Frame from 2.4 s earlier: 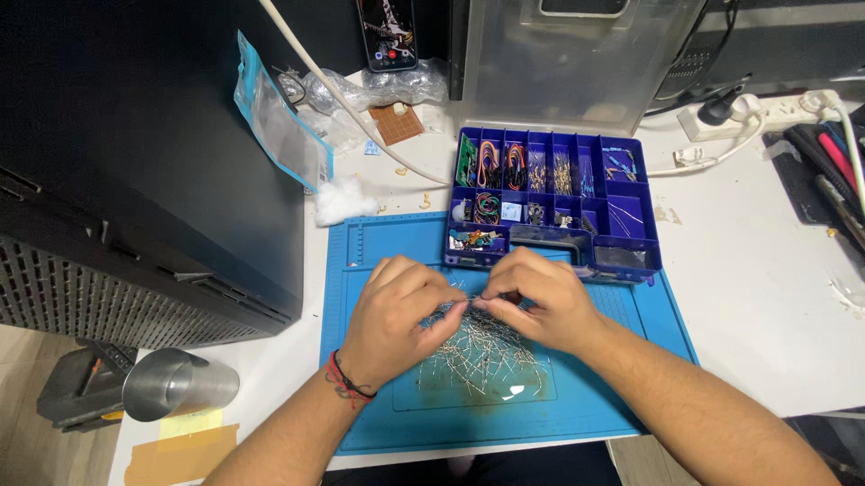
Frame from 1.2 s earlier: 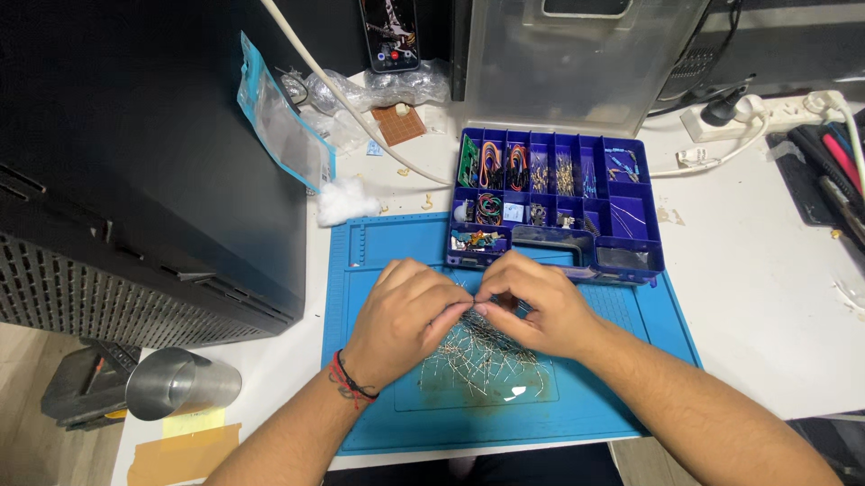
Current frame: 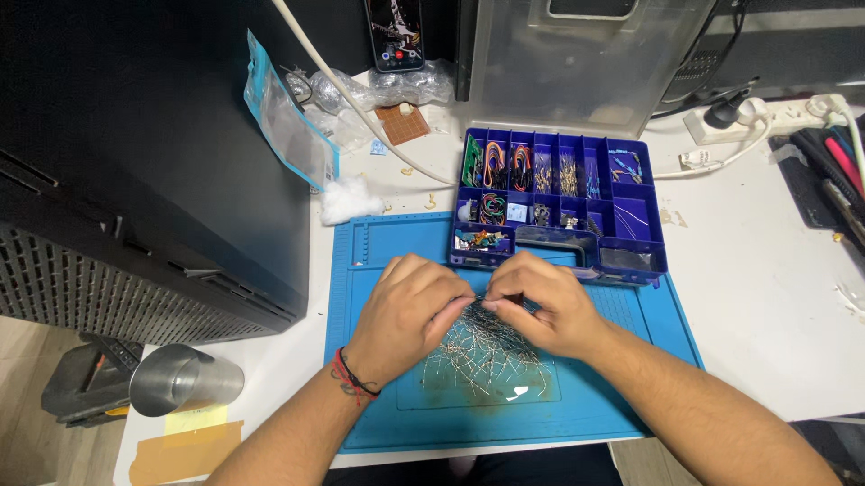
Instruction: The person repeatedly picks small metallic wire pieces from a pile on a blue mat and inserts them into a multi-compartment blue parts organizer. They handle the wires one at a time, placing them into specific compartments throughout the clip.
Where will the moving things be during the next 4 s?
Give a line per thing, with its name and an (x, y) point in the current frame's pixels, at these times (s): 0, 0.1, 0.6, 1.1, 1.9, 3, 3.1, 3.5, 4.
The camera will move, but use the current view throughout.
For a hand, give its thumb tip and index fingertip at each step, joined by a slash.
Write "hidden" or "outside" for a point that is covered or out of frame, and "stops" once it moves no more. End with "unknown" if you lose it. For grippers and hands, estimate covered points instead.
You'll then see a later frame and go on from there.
small resistor with wire leads: (478, 300) (480, 300) (489, 298) (477, 300) (479, 295) (477, 297) (477, 298) (479, 299) (572, 196)
left hand: (469, 300)/(471, 294) (469, 298)/(471, 293) (457, 283)/(465, 263) (474, 300)/(472, 293) (472, 298)/(477, 288) (466, 297)/(468, 293) (468, 300)/(468, 295) (467, 298)/(467, 296) (449, 282)/(451, 262)
right hand: (486, 299)/(485, 300) (486, 298)/(485, 301) (490, 299)/(497, 293) (478, 303)/(487, 294) (484, 292)/(484, 290) (484, 294)/(486, 294) (484, 294)/(486, 294) (486, 289)/(484, 294) (578, 197)/(583, 196)

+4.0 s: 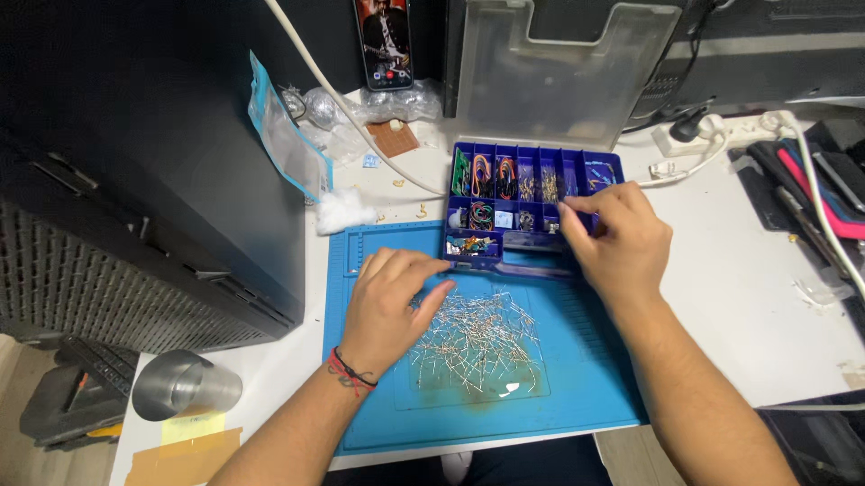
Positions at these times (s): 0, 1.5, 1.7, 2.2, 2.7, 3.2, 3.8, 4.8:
left hand: (448, 283)/(449, 264) (477, 329)/(469, 319) (480, 329)/(468, 324) (459, 309)/(448, 318) (454, 311)/(446, 319) (462, 300)/(468, 281) (461, 289)/(465, 287) (458, 290)/(463, 291)
right hand: (565, 203)/(570, 202) (490, 257)/(486, 242) (489, 258)/(482, 246) (484, 304)/(481, 295) (491, 302)/(488, 298) (477, 284)/(474, 289) (473, 284)/(471, 281) (473, 285)/(475, 288)

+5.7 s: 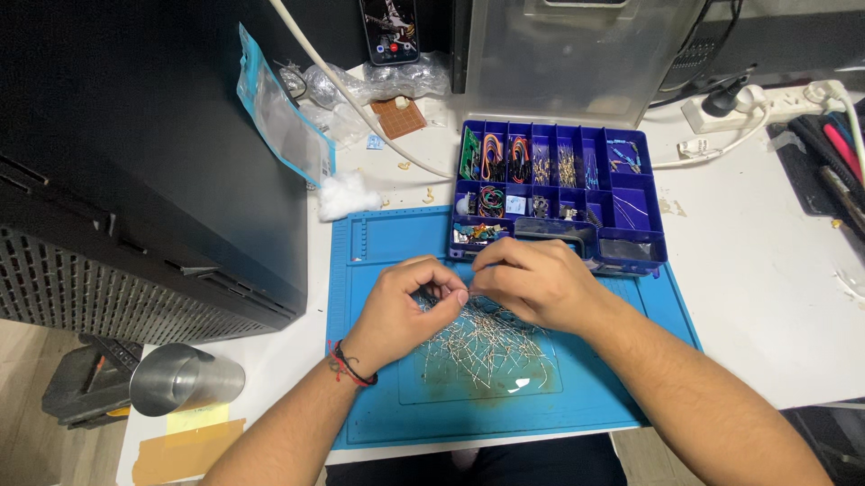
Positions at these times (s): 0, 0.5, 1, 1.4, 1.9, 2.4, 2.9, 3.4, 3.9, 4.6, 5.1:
small resistor with wire leads: (469, 290) (463, 284) (466, 280) (469, 280) (469, 289) (468, 277) (468, 278) (467, 277) (468, 275) (470, 276) (578, 166)
left hand: (462, 297)/(462, 298) (462, 286)/(456, 283) (463, 285)/(465, 280) (462, 286)/(466, 281) (463, 293)/(465, 295) (455, 281)/(462, 277) (458, 282)/(465, 276) (460, 279)/(462, 274) (460, 279)/(462, 275) (458, 280)/(466, 273) (465, 289)/(462, 268)
right hand: (476, 279)/(480, 286) (466, 285)/(476, 289) (476, 273)/(469, 255) (476, 269)/(471, 269) (483, 273)/(484, 285) (485, 266)/(483, 261) (475, 274)/(473, 276) (472, 276)/(474, 277) (474, 272)/(474, 271) (476, 274)/(479, 277) (582, 166)/(596, 171)

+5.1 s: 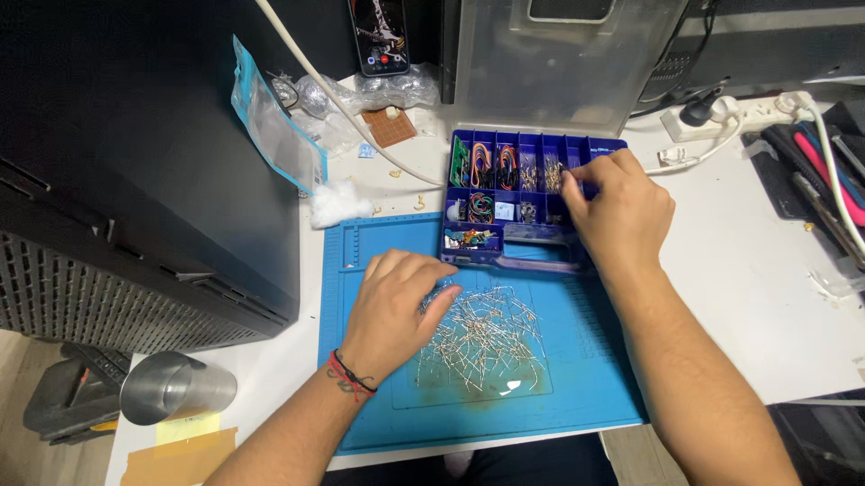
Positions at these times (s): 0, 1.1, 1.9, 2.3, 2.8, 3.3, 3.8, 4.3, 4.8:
left hand: (456, 292)/(454, 271) (460, 321)/(453, 319) (453, 296)/(453, 294) (454, 301)/(455, 279) (454, 293)/(452, 288) (451, 289)/(453, 282) (454, 287)/(462, 284) (458, 294)/(454, 295) (457, 297)/(449, 300)
right hand: (568, 172)/(581, 177) (515, 210)/(519, 213) (472, 299)/(476, 293) (479, 278)/(481, 277) (468, 286)/(473, 280) (468, 278)/(474, 278) (467, 279)/(473, 280) (467, 286)/(473, 285) (473, 283)/(476, 288)

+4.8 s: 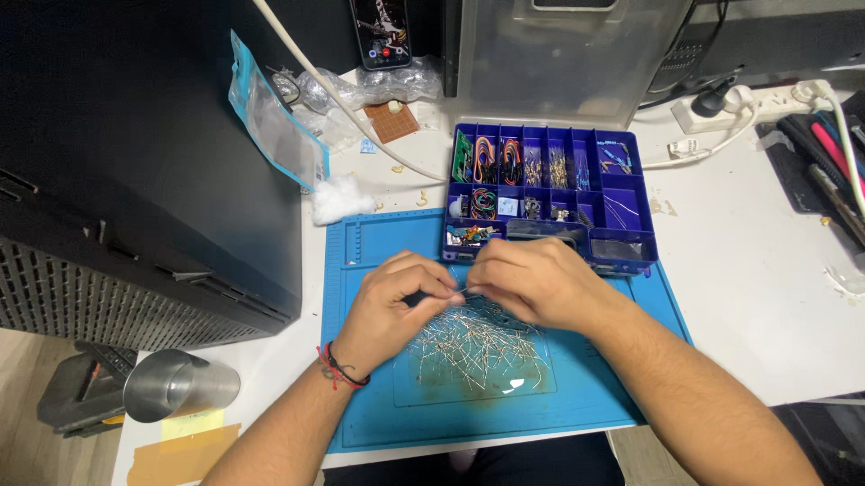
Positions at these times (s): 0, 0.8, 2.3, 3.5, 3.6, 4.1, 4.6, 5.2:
left hand: (459, 296)/(450, 299) (452, 289)/(452, 290) (440, 315)/(461, 312) (433, 304)/(441, 302) (432, 303)/(438, 301) (446, 317)/(452, 298) (449, 297)/(451, 296) (443, 280)/(449, 275)
right hand: (474, 281)/(478, 287) (563, 157)/(577, 150) (499, 297)/(497, 291) (493, 305)/(497, 295) (491, 311)/(497, 298) (467, 312)/(479, 301) (471, 303)/(479, 293) (470, 275)/(476, 276)

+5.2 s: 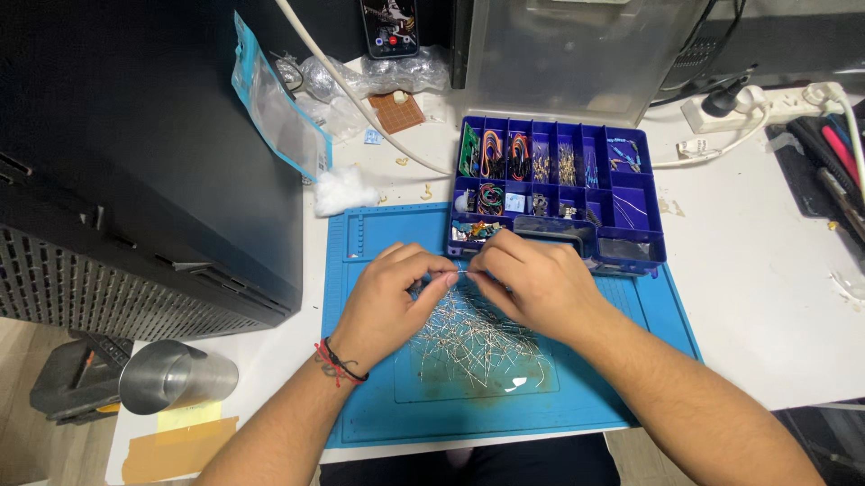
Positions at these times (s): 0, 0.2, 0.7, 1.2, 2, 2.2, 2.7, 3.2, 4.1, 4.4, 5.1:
right hand: (477, 271)/(483, 273) (478, 264)/(484, 266) (462, 287)/(472, 280) (470, 268)/(464, 265) (471, 270)/(470, 276) (468, 272)/(468, 276) (470, 265)/(466, 267) (470, 270)/(467, 273) (467, 271)/(464, 268) (467, 271)/(464, 276) (473, 265)/(469, 265)

